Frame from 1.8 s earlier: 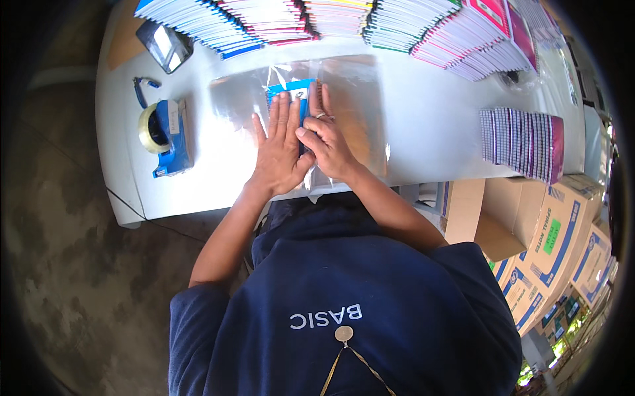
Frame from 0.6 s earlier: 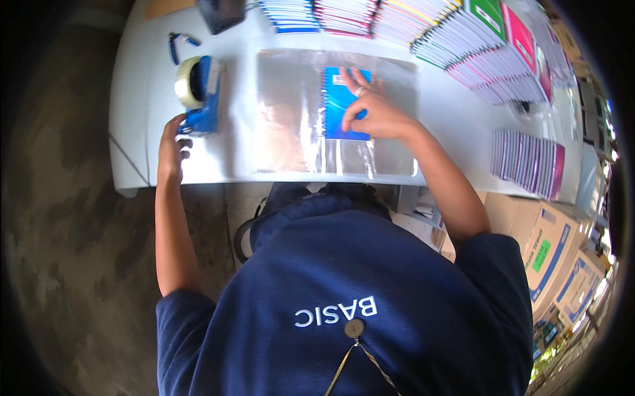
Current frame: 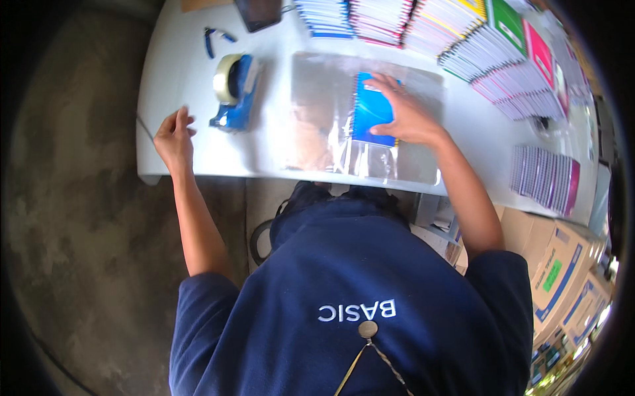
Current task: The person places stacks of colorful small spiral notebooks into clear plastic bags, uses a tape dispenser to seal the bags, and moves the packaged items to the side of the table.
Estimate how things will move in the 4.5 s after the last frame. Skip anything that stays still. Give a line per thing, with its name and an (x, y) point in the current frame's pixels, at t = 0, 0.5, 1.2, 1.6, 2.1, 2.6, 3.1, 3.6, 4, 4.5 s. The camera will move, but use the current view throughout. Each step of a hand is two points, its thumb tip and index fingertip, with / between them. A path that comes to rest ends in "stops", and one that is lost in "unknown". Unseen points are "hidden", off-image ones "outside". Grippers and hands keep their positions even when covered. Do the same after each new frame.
plastic-wrapped stack of spiral notebooks with blue cover: (376, 110) (365, 109) (379, 102) (386, 99) (378, 96) (384, 98) (383, 99) (374, 105) (371, 97) (386, 97)
left hand: (198, 112)/(204, 113) (334, 101)/(322, 84) (392, 130)/(385, 100) (396, 98)/(363, 48) (374, 120)/(385, 110) (215, 110)/(227, 114) (209, 133)/(215, 139) (374, 120)/(366, 144) (379, 154)/(371, 154) (351, 83)/(346, 50)
right hand: (374, 130)/(368, 85) (366, 121)/(382, 68) (397, 96)/(411, 74) (385, 124)/(383, 99) (388, 115)/(412, 91) (391, 115)/(404, 95) (387, 116)/(400, 98) (385, 126)/(379, 99) (368, 112)/(369, 50) (409, 101)/(411, 60)

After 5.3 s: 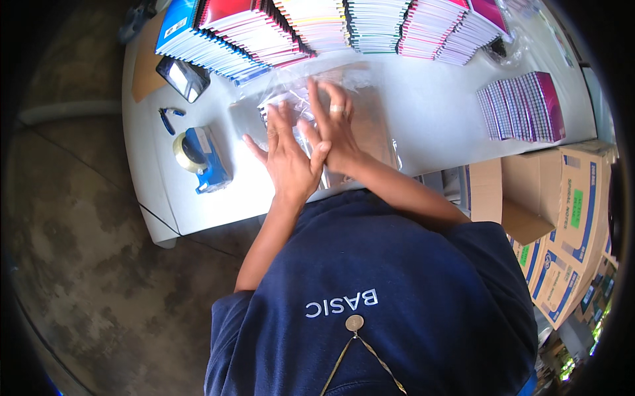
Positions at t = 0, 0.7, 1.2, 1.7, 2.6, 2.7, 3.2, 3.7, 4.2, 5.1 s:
blue tape dispenser: (201, 158) (201, 158) (201, 158) (201, 158) (215, 139) (215, 140) (215, 140) (220, 136) (203, 149) (203, 149)
left hand: (322, 139)/(274, 108) (287, 112)/(290, 104) (191, 176)/(187, 173) (207, 203)/(210, 204) (244, 142)/(267, 149) (292, 126)/(304, 148) (286, 139)/(276, 149) (214, 148)/(199, 138) (189, 165)/(194, 162) (182, 165)/(196, 162)
right hand: (300, 120)/(307, 84) (301, 127)/(291, 113) (306, 124)/(298, 104) (306, 121)/(299, 107) (304, 125)/(295, 108) (306, 129)/(294, 112) (304, 132)/(288, 114) (297, 95)/(285, 85) (299, 91)/(293, 78) (316, 123)/(292, 104)

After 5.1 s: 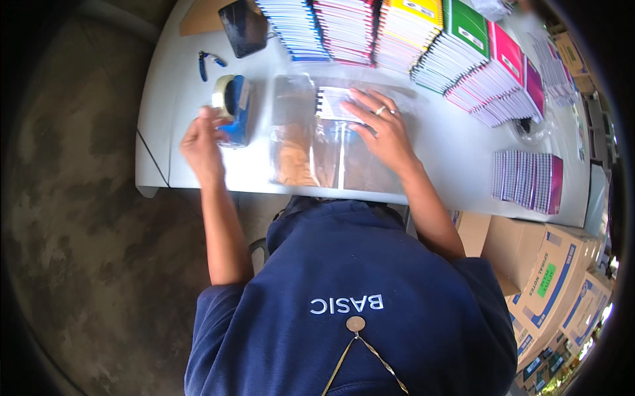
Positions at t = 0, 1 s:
plastic-wrapped stack of spiral notebooks with blue cover: (344, 107) (431, 143)
left hand: (210, 112)/(225, 116) (383, 150)/(404, 107)
right hand: (357, 126)/(347, 100) (458, 172)/(481, 124)

